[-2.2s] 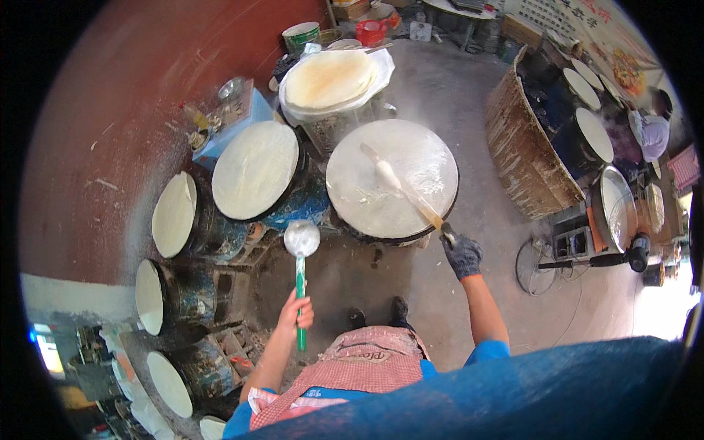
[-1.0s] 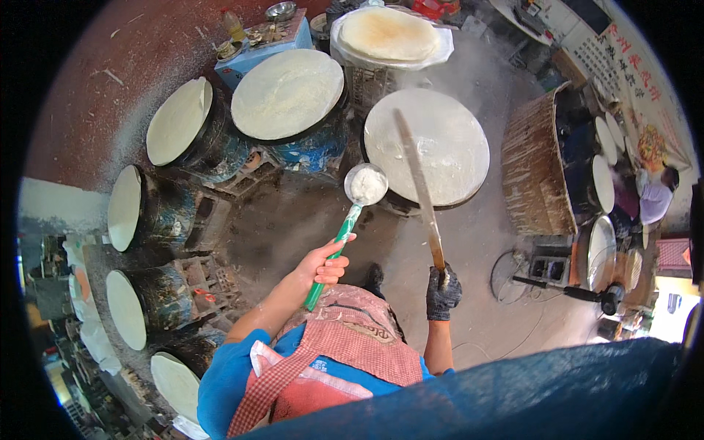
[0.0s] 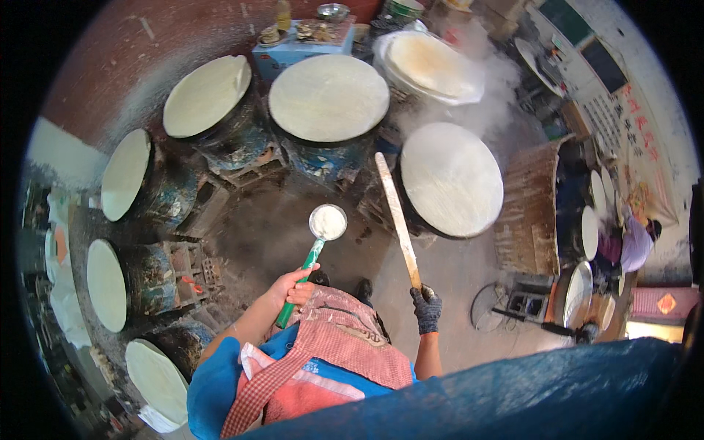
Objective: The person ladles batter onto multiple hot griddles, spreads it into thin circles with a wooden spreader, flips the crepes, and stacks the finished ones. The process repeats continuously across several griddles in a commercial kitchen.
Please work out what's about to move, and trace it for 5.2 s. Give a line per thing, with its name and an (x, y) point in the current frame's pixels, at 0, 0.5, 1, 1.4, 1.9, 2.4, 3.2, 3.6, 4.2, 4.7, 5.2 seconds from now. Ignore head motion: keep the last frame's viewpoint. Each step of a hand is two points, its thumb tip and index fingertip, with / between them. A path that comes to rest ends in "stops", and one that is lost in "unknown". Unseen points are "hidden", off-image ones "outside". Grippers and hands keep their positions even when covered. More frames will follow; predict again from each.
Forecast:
metal ladle with green handle: (315, 253) (272, 297) (272, 345) (261, 384) (255, 393) (237, 357) (260, 210) (256, 217) (244, 312) (287, 432) outside
long flat wooden spreader: (398, 222) (360, 237) (271, 230) (200, 366) (212, 411) (47, 264) (501, 71) (500, 86) (217, 174) (239, 417) (240, 423)
large thin round crepe: (156, 379) (156, 379) (156, 379) (156, 379) (157, 391) (98, 326) (430, 55) (429, 67) hidden hidden hidden
left hand: (307, 269)/(319, 265) (280, 315)/(286, 302) (278, 345)/(290, 362) (267, 380)/(279, 395) (264, 392)/(267, 391) (254, 369)/(253, 364) (260, 226)/(267, 219) (257, 235)/(260, 233) (260, 318)/(257, 309) (292, 425)/(290, 425) outside
right hand: (412, 292)/(416, 288) (405, 274)/(412, 272) (336, 245)/(337, 236) (224, 319)/(217, 316) (185, 372)/(182, 373) (94, 286)/(99, 276) (457, 75)/(453, 80) (464, 93)/(461, 96) (272, 162)/(273, 159) (221, 393)/(212, 385) (229, 396)/(221, 390)

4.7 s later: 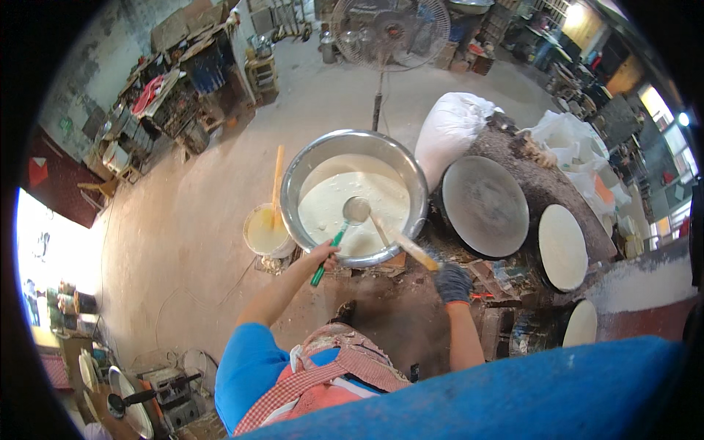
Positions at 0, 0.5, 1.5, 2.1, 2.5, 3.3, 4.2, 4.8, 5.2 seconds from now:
metal ladle with green handle: (340, 234) (346, 197) (360, 179) (492, 197) (489, 182) (432, 208) (424, 228) (423, 234) (411, 243)
long flat wooden spreader: (405, 243) (403, 241) (414, 211) (530, 266) (529, 228) (489, 198) (504, 210) (491, 210) (480, 210)
left hand: (340, 252)/(340, 245) (346, 204)/(344, 209) (358, 204)/(358, 198) (488, 211)/(489, 210) (473, 195)/(484, 181) (411, 234)/(419, 212) (412, 258)/(411, 234) (416, 268)/(411, 245) (405, 279)/(399, 255)
right hand: (436, 275)/(447, 272) (431, 289)/(440, 286) (444, 282)/(444, 278) (515, 322)/(514, 321) (515, 275)/(515, 271) (490, 248)/(490, 246) (503, 240)/(500, 238) (507, 233)/(504, 232) (504, 233)/(499, 232)

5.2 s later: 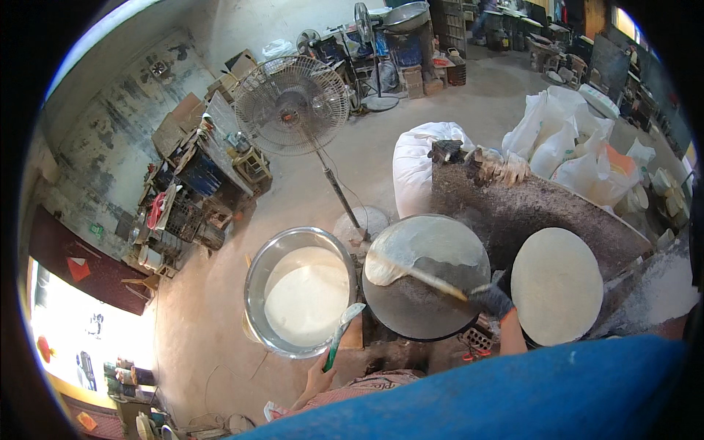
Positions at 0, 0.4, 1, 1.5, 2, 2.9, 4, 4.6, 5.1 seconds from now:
metal ladle with green handle: (339, 334) (330, 343) (324, 349) (311, 352) (289, 357) (320, 357) (326, 353) (315, 347) (331, 335)
long flat wooden spreader: (426, 278) (415, 290) (418, 282) (463, 346) (425, 347) (446, 321) (429, 299) (426, 337) (437, 296)
left hand: (334, 369)/(326, 348) (329, 378)/(321, 358) (325, 385)/(316, 365) (305, 380)/(302, 360) (285, 385)/(287, 363) (315, 384)/(319, 365) (320, 379)/(324, 362) (312, 370)/(314, 357) (326, 355)/(326, 352)
right hand: (462, 297)/(458, 295) (468, 305)/(462, 304) (472, 299)/(471, 297) (493, 385)/(491, 379) (416, 389)/(426, 385) (440, 377)/(445, 372) (446, 335)/(448, 330) (436, 358)/(433, 353) (462, 343)/(468, 339)

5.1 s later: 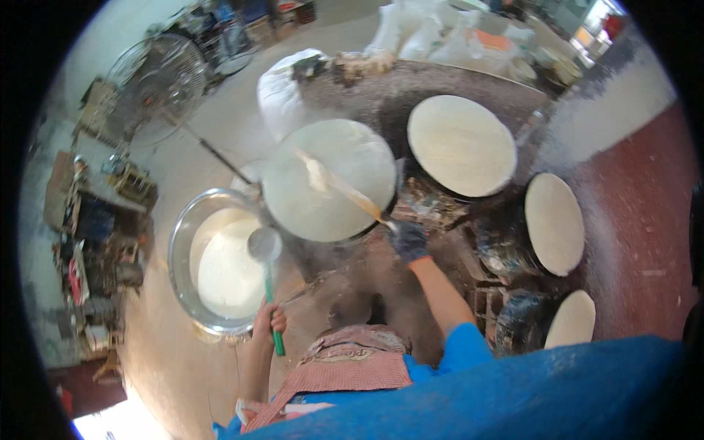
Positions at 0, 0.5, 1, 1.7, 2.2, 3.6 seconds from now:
metal ladle with green handle: (268, 280) (285, 233) (291, 275) (271, 311) (270, 309) hidden
long flat wooden spreader: (348, 192) (391, 236) (364, 276) (366, 259) (376, 265) hidden
left hand: (275, 303)/(273, 301) (299, 249)/(292, 248) (286, 295)/(293, 297) (273, 325)/(277, 316) (275, 329)/(280, 316) outside
right hand: (395, 226)/(398, 220) (397, 267)/(399, 264) (384, 301)/(389, 294) (405, 314)/(412, 307) (425, 308)/(429, 301) (191, 390)/(187, 383)

